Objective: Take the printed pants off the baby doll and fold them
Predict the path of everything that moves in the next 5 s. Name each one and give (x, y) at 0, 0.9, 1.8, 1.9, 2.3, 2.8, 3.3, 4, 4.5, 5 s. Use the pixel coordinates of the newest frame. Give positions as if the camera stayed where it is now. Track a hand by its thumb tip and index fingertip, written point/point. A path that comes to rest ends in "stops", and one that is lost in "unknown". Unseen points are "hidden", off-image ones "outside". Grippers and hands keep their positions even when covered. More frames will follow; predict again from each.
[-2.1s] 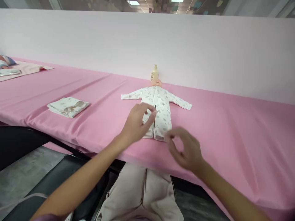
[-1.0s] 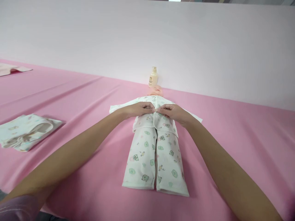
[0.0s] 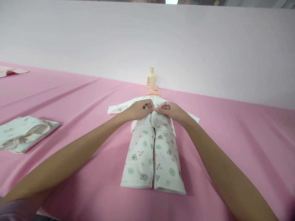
left hand: (155, 108)/(152, 110) (157, 101)/(150, 103) (157, 101)/(154, 102) (157, 100)/(154, 101) (157, 96)/(152, 99) (155, 97)/(153, 99) (153, 96)/(151, 98) (153, 95)/(153, 98) (155, 96)/(152, 97) (154, 98)/(151, 99)
right hand: (153, 112)/(160, 110) (155, 102)/(158, 104) (157, 101)/(161, 104) (158, 100)/(159, 103) (154, 97)/(156, 98) stops

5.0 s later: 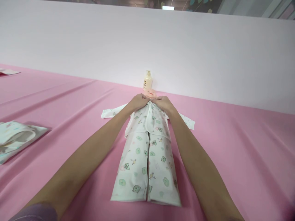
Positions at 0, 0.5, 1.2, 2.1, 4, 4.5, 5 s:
white printed baby shirt: (149, 113) (148, 113) (149, 113) (148, 113) (148, 112) (149, 110) (149, 105)
left hand: (150, 101)/(146, 102) (149, 100)/(148, 99) (149, 100)/(148, 99) (150, 98)/(149, 99) (152, 99)/(148, 99) (151, 99)/(144, 102) (122, 102)/(116, 101)
right hand: (149, 100)/(151, 102) (151, 100)/(152, 103) (150, 99)/(152, 103) (154, 99)/(152, 101) (155, 97)/(155, 100) (156, 100)/(160, 102) (184, 113)/(189, 114)

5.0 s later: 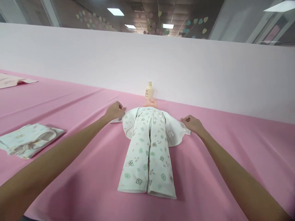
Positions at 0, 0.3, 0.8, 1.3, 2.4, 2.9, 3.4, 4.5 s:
white printed baby pants: (149, 149) (149, 149) (149, 149) (149, 149) (147, 152) (147, 165) (145, 177) outside
white printed baby shirt: (150, 112) (149, 115) (149, 118) stops
left hand: (127, 109)/(122, 108) (132, 131)/(125, 128) (117, 125)/(113, 130) (126, 109)/(126, 109) (148, 118)/(140, 116) (141, 138)/(131, 130) (140, 155)/(133, 138) (142, 178)/(130, 163)
right hand: (181, 120)/(185, 121) (176, 135)/(183, 135) (184, 134)/(194, 140) (175, 117)/(175, 114) (153, 117)/(158, 117) (157, 141)/(167, 134) (157, 156)/(162, 137) (151, 179)/(163, 164)

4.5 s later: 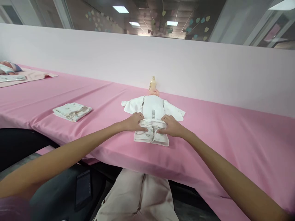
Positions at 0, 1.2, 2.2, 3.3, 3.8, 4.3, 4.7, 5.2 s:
white printed baby pants: (152, 132) (154, 145) (160, 114) (164, 83) (161, 90) (159, 98) (165, 98) (170, 92)
left hand: (150, 131)/(141, 125) (144, 148)/(140, 145) (154, 99)/(143, 99) (162, 51)/(152, 55) unknown
right hand: (155, 131)/(163, 127) (169, 151)/(170, 150) (184, 96)/(189, 101) (191, 47)/(201, 53) unknown

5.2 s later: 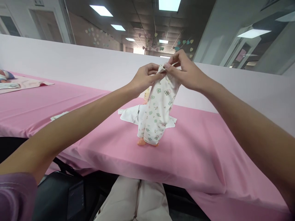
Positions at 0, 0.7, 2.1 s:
white printed baby pants: (159, 104) (170, 99) (149, 125)
left hand: (168, 73)/(163, 71) (157, 134)/(158, 130) (160, 113)/(155, 109)
right hand: (163, 67)/(168, 68) (174, 53)/(186, 62) (162, 108)/(157, 108)

